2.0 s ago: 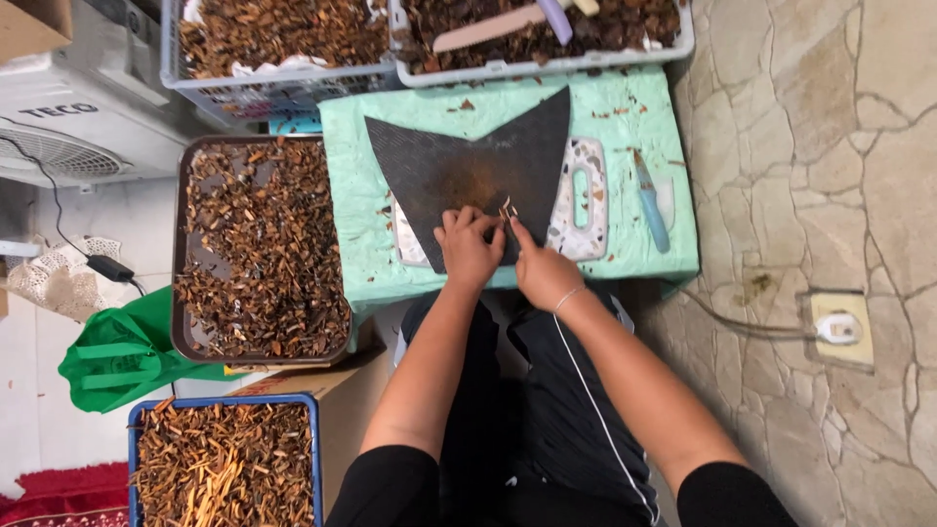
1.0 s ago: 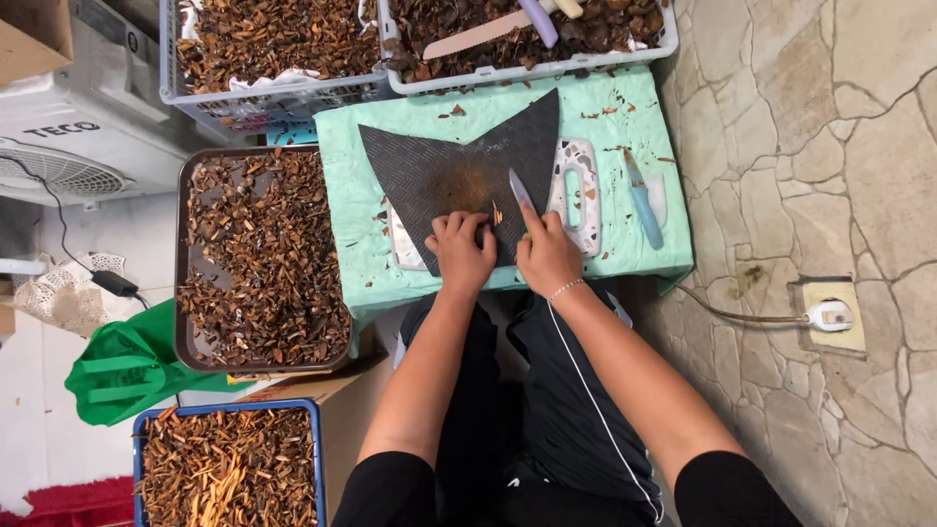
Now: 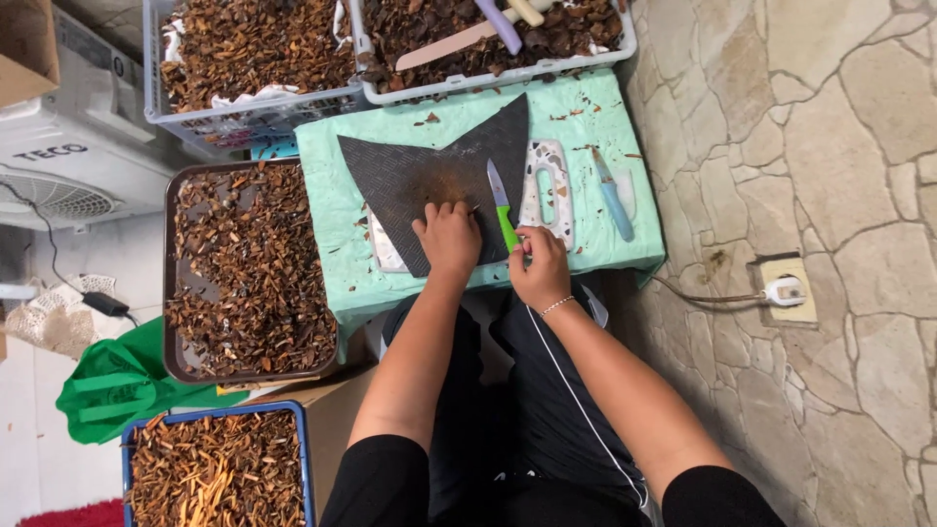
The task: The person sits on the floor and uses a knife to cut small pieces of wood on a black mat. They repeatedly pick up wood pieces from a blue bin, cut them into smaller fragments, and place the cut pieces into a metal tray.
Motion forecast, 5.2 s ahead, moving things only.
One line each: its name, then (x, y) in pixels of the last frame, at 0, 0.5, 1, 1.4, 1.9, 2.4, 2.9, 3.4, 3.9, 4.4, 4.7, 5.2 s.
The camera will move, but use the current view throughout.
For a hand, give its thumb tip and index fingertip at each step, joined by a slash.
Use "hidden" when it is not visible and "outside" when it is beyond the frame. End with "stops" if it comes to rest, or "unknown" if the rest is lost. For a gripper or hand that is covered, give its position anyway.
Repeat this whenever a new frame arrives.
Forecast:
green-handled knife: (502, 208) (502, 208) (502, 208) (502, 208) (502, 208) (502, 208) (502, 208) (502, 208) (501, 205) (499, 216) (497, 222) (492, 229)
left hand: (470, 219)/(465, 218) (471, 215)/(467, 214) (431, 241)/(430, 235) (213, 447)/(212, 439) (196, 506)/(192, 505) (224, 386)/(209, 375) (282, 290)/(268, 275) (281, 279)/(274, 276) (393, 228)/(388, 214) (474, 223)/(476, 217) stops
right hand: (517, 248)/(516, 235) (520, 245)/(518, 235) (525, 246)/(521, 236) (526, 242)/(523, 232) (527, 240)/(525, 231) (529, 240)/(527, 229) (531, 238)/(528, 228) (530, 237)/(528, 227) (501, 239)/(509, 213) (504, 251)/(503, 221) (504, 255)/(504, 223) (492, 251)/(496, 228)

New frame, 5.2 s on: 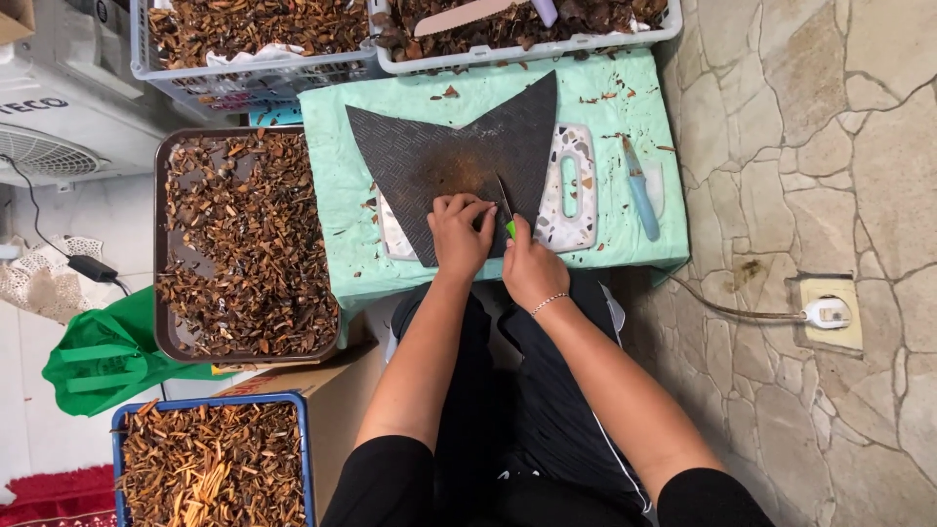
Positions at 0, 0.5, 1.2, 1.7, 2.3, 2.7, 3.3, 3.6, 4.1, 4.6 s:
right hand: (511, 245)/(516, 219) (508, 247)/(519, 235) (508, 249)/(516, 232) (512, 257)/(524, 245) stops

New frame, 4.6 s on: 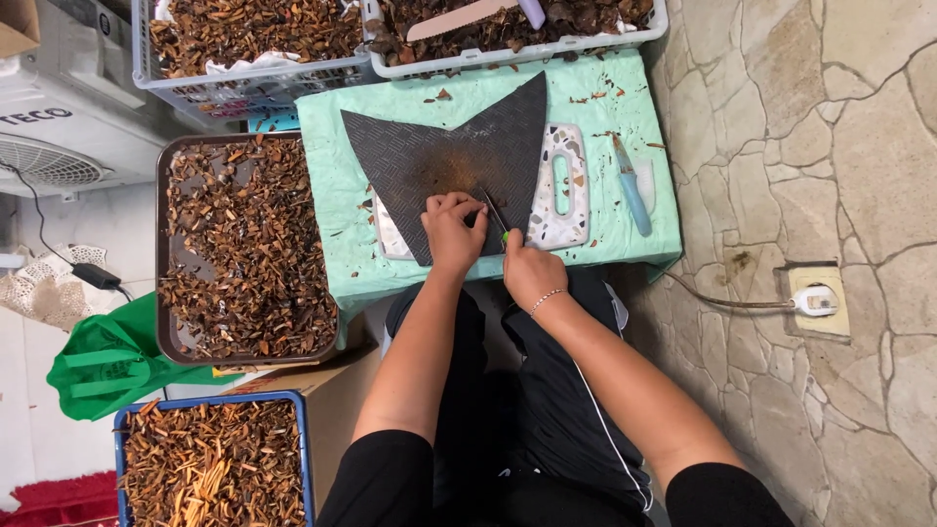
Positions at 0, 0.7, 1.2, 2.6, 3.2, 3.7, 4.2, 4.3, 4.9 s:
left hand: (483, 214)/(483, 214) (481, 214)/(483, 214) (478, 221)/(481, 215) (457, 209)/(459, 206) (478, 216)/(479, 214) stops

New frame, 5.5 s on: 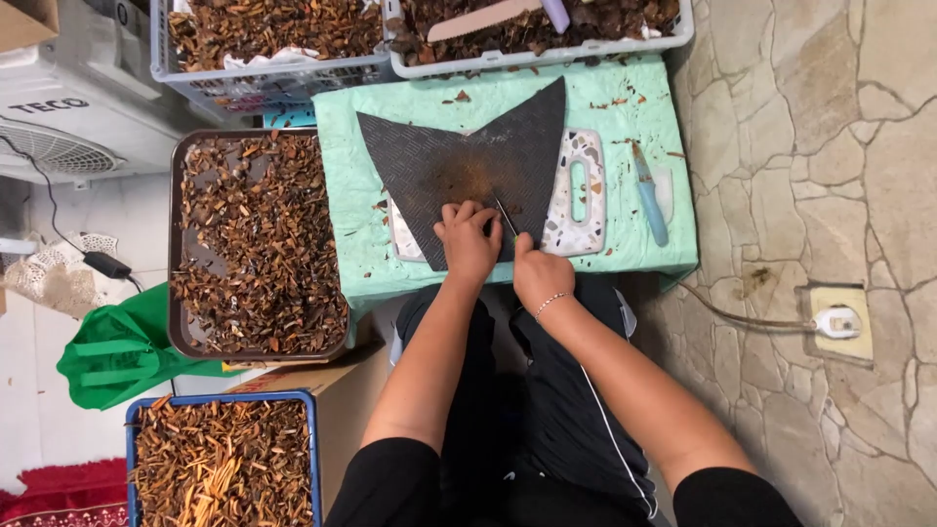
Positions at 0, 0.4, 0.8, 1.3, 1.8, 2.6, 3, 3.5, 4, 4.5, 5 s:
green-handled knife: (517, 236) (519, 232) (516, 233) (515, 231) (524, 232) (510, 238) (508, 232) (502, 221) stops
small brown wood piece: (498, 214) (498, 216) (497, 216) (498, 216) (494, 215) (476, 216) hidden hidden hidden hidden hidden
left hand: (495, 221)/(495, 221) (493, 220)/(493, 221) (493, 219)/(493, 220) (493, 221)/(493, 221) (490, 220)/(490, 221) (473, 224)/(474, 218) (487, 237)/(478, 213) (488, 224)/(488, 222) (489, 225)/(482, 223) (398, 286)/(399, 282) (204, 489)/(195, 491)
right hand: (524, 262)/(529, 241) (519, 258)/(533, 237) (518, 261)/(530, 246) (521, 255)/(527, 244) (524, 255)/(535, 247) (515, 262)/(523, 251) (512, 255)/(523, 242) (511, 247)/(525, 230) (515, 245)/(533, 224) (535, 238)/(551, 228) (534, 233)/(545, 227)

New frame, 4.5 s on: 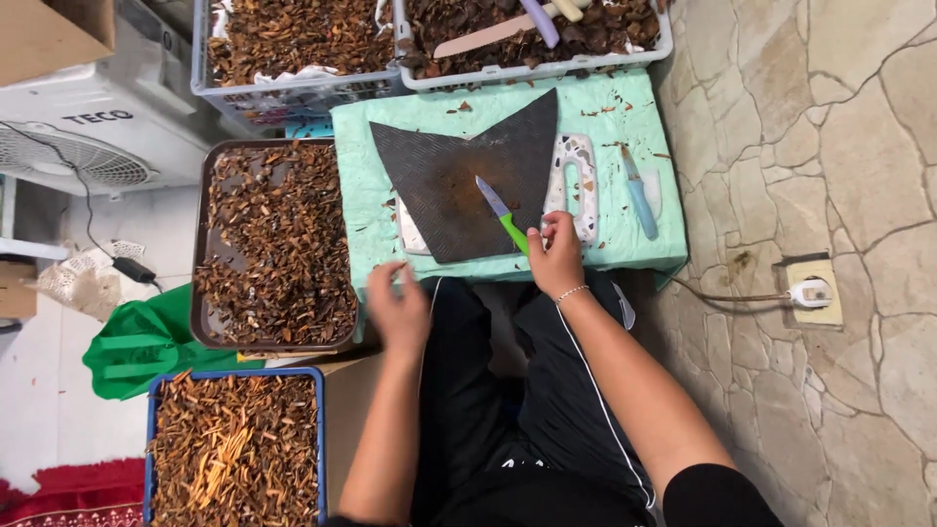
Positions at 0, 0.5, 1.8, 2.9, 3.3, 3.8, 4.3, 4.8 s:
tiny dark wood chip: (517, 205) (517, 205) (521, 205) hidden hidden (487, 213) stops
left hand: (405, 270)/(406, 266) (219, 463)/(210, 465) (518, 210)/(514, 202) (474, 214)/(473, 215) (479, 212)/(483, 210) (482, 215)/(481, 215) stops
right hand: (533, 230)/(547, 220) (532, 225)/(541, 219) (536, 222)/(543, 215) (522, 239)/(523, 234) (521, 238)/(521, 221) (513, 248)/(508, 219) (510, 256)/(504, 226) (507, 260)/(497, 229)

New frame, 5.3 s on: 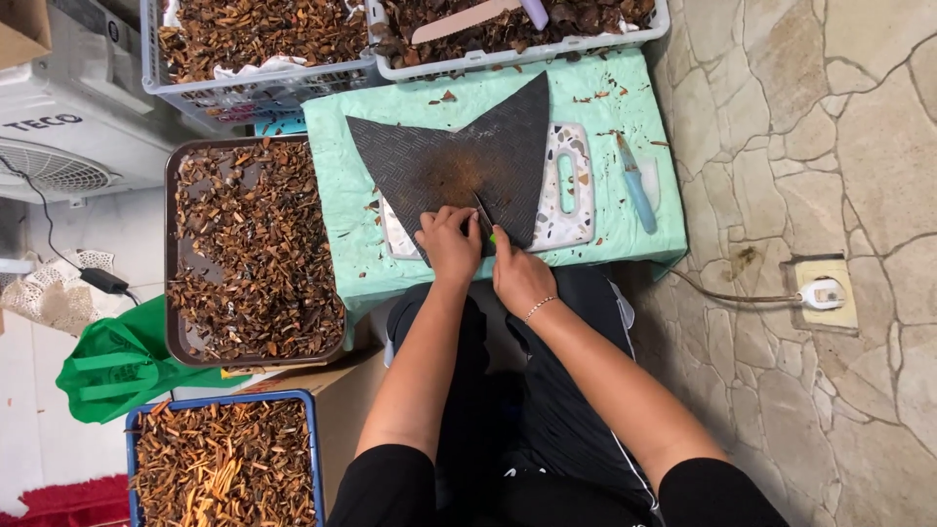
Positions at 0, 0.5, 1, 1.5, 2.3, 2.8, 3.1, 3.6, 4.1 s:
green-handled knife: (493, 234) (494, 232) (496, 227) (500, 229) (503, 219) (489, 225) (491, 226) (499, 207) (502, 206)
left hand: (471, 216)/(473, 217) (473, 218)/(473, 220) (474, 218)/(474, 219) (473, 219)/(472, 219) (474, 221)/(472, 221) (466, 229)/(477, 211) (461, 227)/(459, 202) (482, 222)/(479, 212) (481, 217)/(475, 215)
right hand: (502, 259)/(496, 228) (504, 263)/(493, 229) (502, 258)/(496, 224) (514, 258)/(502, 229) (511, 246)/(504, 220) (499, 251)/(490, 230) (502, 248)/(495, 223) (507, 238)/(502, 210) (514, 235)/(515, 205)

